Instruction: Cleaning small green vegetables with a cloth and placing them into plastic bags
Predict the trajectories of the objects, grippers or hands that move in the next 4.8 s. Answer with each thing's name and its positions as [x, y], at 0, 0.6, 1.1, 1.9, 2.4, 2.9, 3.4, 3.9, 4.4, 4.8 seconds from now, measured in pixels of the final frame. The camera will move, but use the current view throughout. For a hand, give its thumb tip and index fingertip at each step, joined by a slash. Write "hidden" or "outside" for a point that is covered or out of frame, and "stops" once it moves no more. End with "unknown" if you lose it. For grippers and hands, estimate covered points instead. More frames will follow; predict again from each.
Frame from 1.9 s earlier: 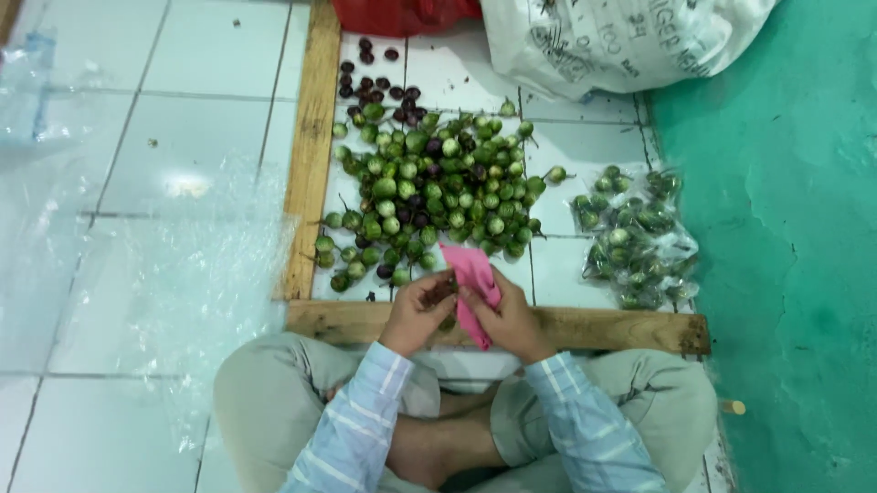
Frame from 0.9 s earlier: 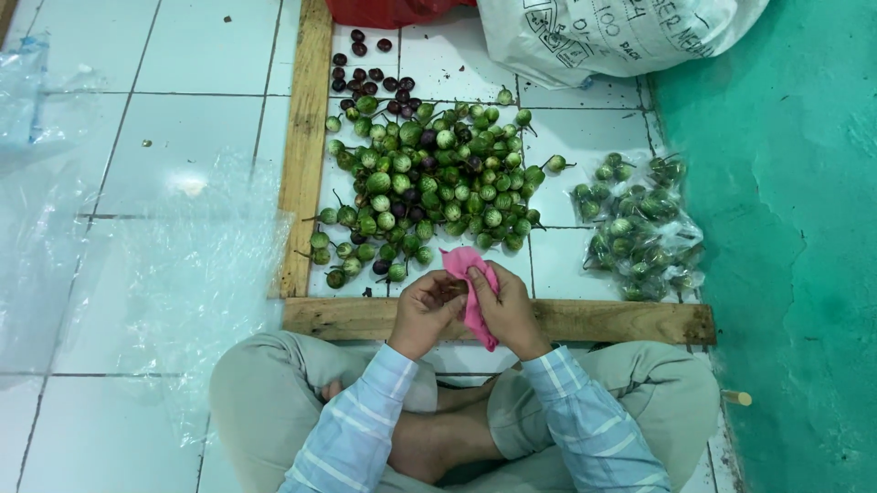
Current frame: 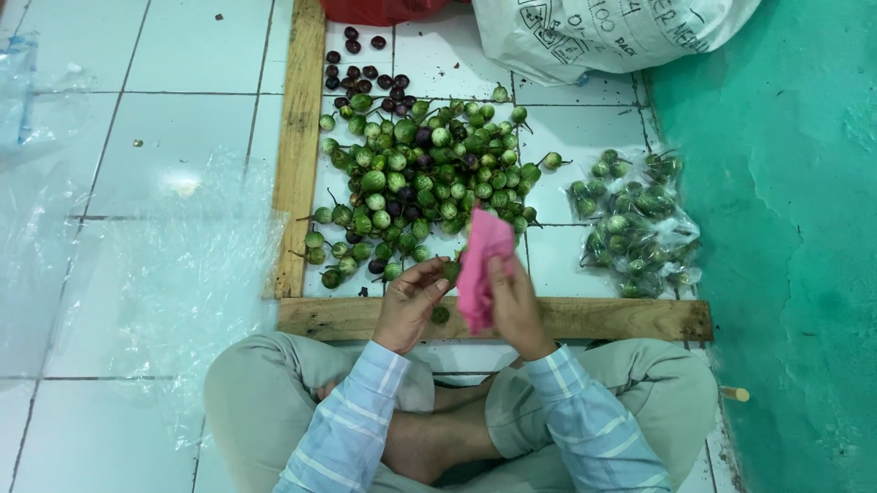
pink cloth: [482, 267] [472, 284] [468, 288] [461, 286] [460, 291] [459, 289] [454, 287] [460, 290] [468, 286] [467, 293]
left hand: [444, 281]/[444, 261] [452, 282]/[450, 264] [460, 288]/[453, 270] [437, 273]/[443, 267] [450, 285]/[449, 268] [453, 289]/[448, 269] [442, 279]/[444, 265] [434, 270]/[443, 257] [445, 281]/[448, 264] [458, 289]/[452, 269]
right hand: [493, 260]/[473, 267] [474, 263]/[469, 282] [467, 269]/[460, 287] [463, 288]/[459, 281] [461, 273]/[459, 285] [461, 273]/[457, 277] [447, 284]/[449, 260] [475, 266]/[454, 261] [471, 268]/[459, 270] [463, 273]/[467, 293]

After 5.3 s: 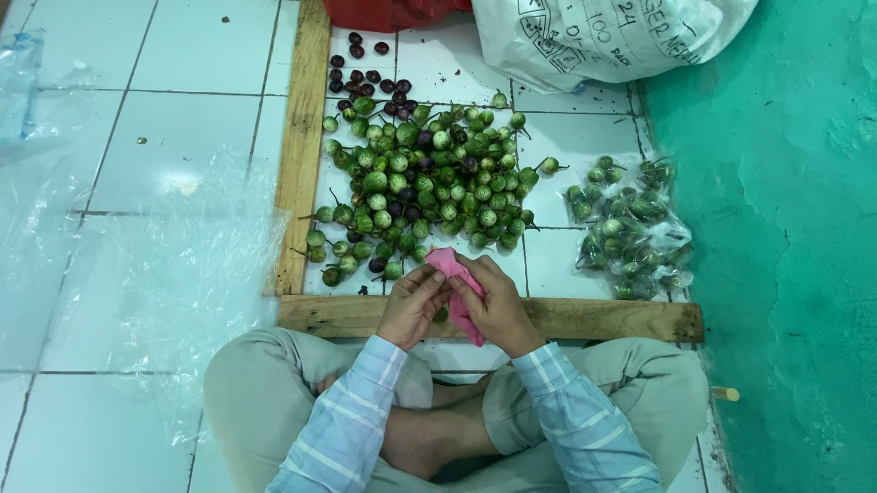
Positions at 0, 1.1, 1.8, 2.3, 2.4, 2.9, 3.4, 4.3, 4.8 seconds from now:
pink cloth: [458, 289] [482, 284] [487, 328] [497, 352] [510, 348] [470, 358] [521, 290] [543, 227] [520, 237]
small green eggplant: hidden [458, 277] [456, 295] [466, 301] [462, 296] [434, 304] [414, 309] [427, 307] [422, 308]
left hand: [443, 275]/[446, 264] [467, 291]/[456, 271] [465, 319]/[456, 297] [473, 331]/[465, 305] [466, 324]/[457, 301] [453, 336]/[445, 309] [422, 323]/[414, 304] [429, 310]/[424, 291] [393, 256]/[387, 246]
right hand: [453, 278]/[450, 255] [493, 268]/[468, 256] [504, 299]/[479, 298] [501, 331]/[491, 343] [521, 331]/[503, 321] [481, 331]/[469, 320] [548, 255]/[535, 253] [559, 194]/[546, 199] [529, 205]/[520, 209]

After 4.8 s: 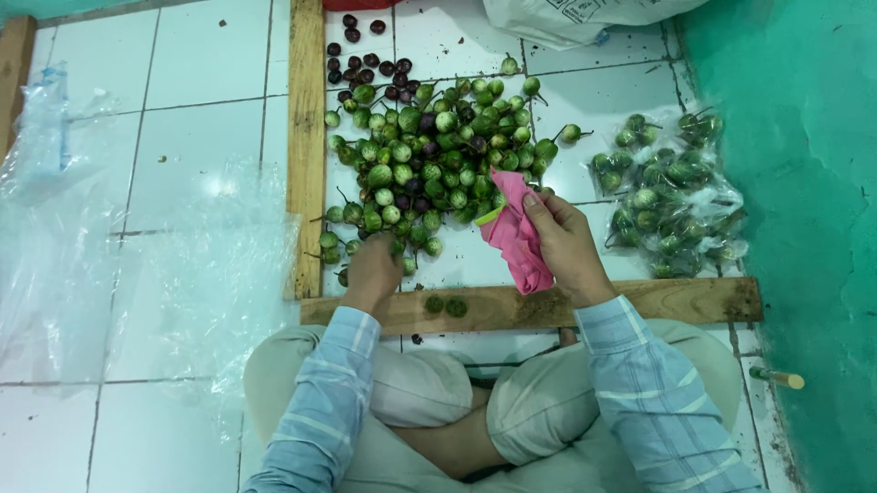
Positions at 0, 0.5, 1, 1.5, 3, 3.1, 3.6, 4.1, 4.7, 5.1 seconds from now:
pink cloth: [517, 233] [496, 219] [508, 201] [514, 198] [434, 264] [437, 265] [460, 249] [447, 265] [457, 271] [459, 267]
left hand: [397, 256]/[392, 245] [434, 249]/[437, 228] [457, 206]/[457, 184] [472, 185]/[465, 166] [442, 251]/[447, 256] [443, 254]/[446, 259] [436, 251]/[443, 235] stops
right hand: [524, 197]/[515, 201] [499, 187]/[493, 191] [514, 169]/[506, 177] [519, 166]/[510, 171] [427, 263]/[427, 233] [431, 260]/[428, 237] [471, 221]/[454, 228] [440, 244]/[438, 243] [446, 244]/[439, 244] [455, 239]/[451, 254]

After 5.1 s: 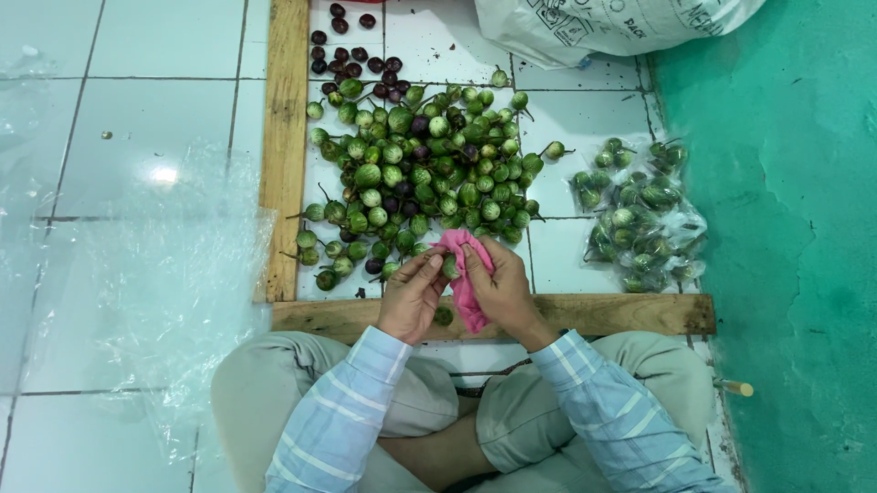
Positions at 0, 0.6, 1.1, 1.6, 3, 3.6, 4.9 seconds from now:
left hand: [439, 260]/[442, 248] [429, 254]/[433, 248] [428, 251]/[431, 242] [443, 264]/[440, 251] [452, 274]/[444, 253] [450, 273]/[447, 250] [457, 265]/[457, 249]
right hand: [465, 249]/[459, 264] [444, 270]/[441, 254] [468, 242]/[454, 241] [452, 262]/[445, 257] [457, 246]/[448, 263] [460, 244]/[453, 278] [479, 225]/[468, 248]

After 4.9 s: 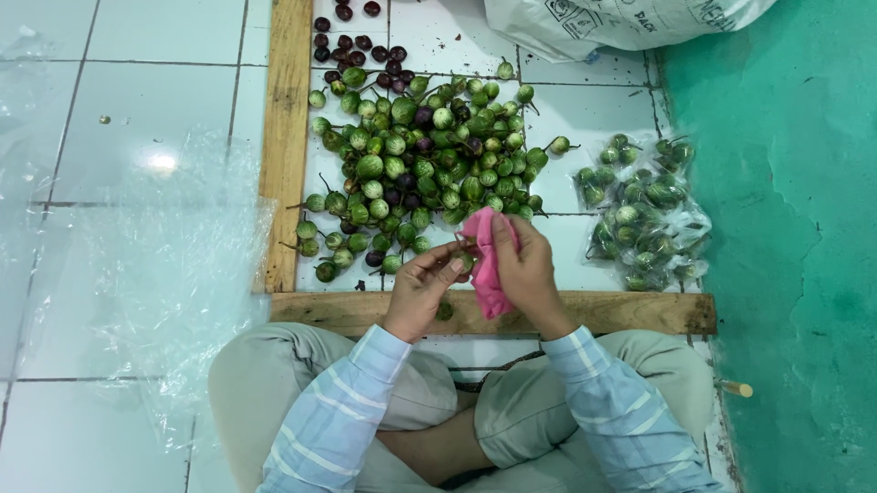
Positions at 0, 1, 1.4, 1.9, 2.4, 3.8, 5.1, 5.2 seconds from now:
pink cloth: [488, 263] [501, 257] [488, 271] [449, 265] [449, 272] [485, 242] [470, 243] [470, 246]
small green eggplant: [463, 262] [463, 263] [467, 268] hidden hidden hidden [454, 315] [451, 314]
left hand: [464, 260]/[464, 243] [461, 262]/[467, 251] [466, 270]/[465, 243] [442, 257]/[445, 250] [435, 252]/[438, 257] [464, 311]/[463, 296] [469, 322]/[453, 294] [467, 321]/[448, 295]
right hand: [489, 219]/[476, 242] [487, 220]/[481, 232] [473, 237]/[472, 238] [442, 280]/[452, 222] [448, 276]/[458, 259] [483, 235]/[496, 229] [470, 264]/[478, 242] [472, 262]/[481, 242]

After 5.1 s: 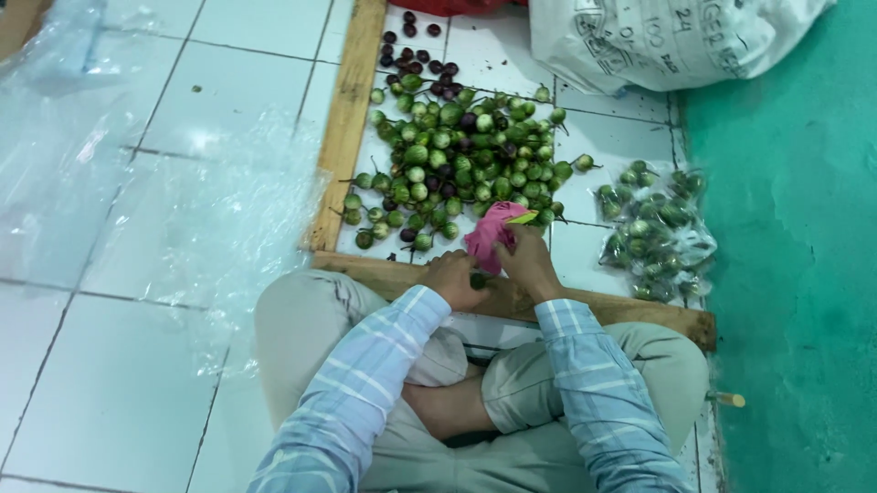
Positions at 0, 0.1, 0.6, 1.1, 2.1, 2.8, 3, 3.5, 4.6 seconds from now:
small clear plastic bag: hidden hidden hidden [303, 184] [324, 174] [404, 228] [422, 233] [455, 246] [438, 237]
left hand: [490, 291]/[477, 269] [489, 289]/[473, 269] [363, 232]/[351, 223] [293, 193]/[282, 181] [308, 166]/[308, 159] [402, 237]/[412, 221] [422, 235]/[429, 227] [453, 222]/[459, 226] [436, 221]/[441, 219]
right hand: [495, 244]/[504, 228] [498, 241]/[507, 226] [381, 246]/[381, 236] [314, 197]/[320, 187] [341, 168]/[343, 171] [432, 229]/[437, 236] [444, 234]/[445, 237] [492, 289]/[491, 270] [490, 279]/[488, 283]

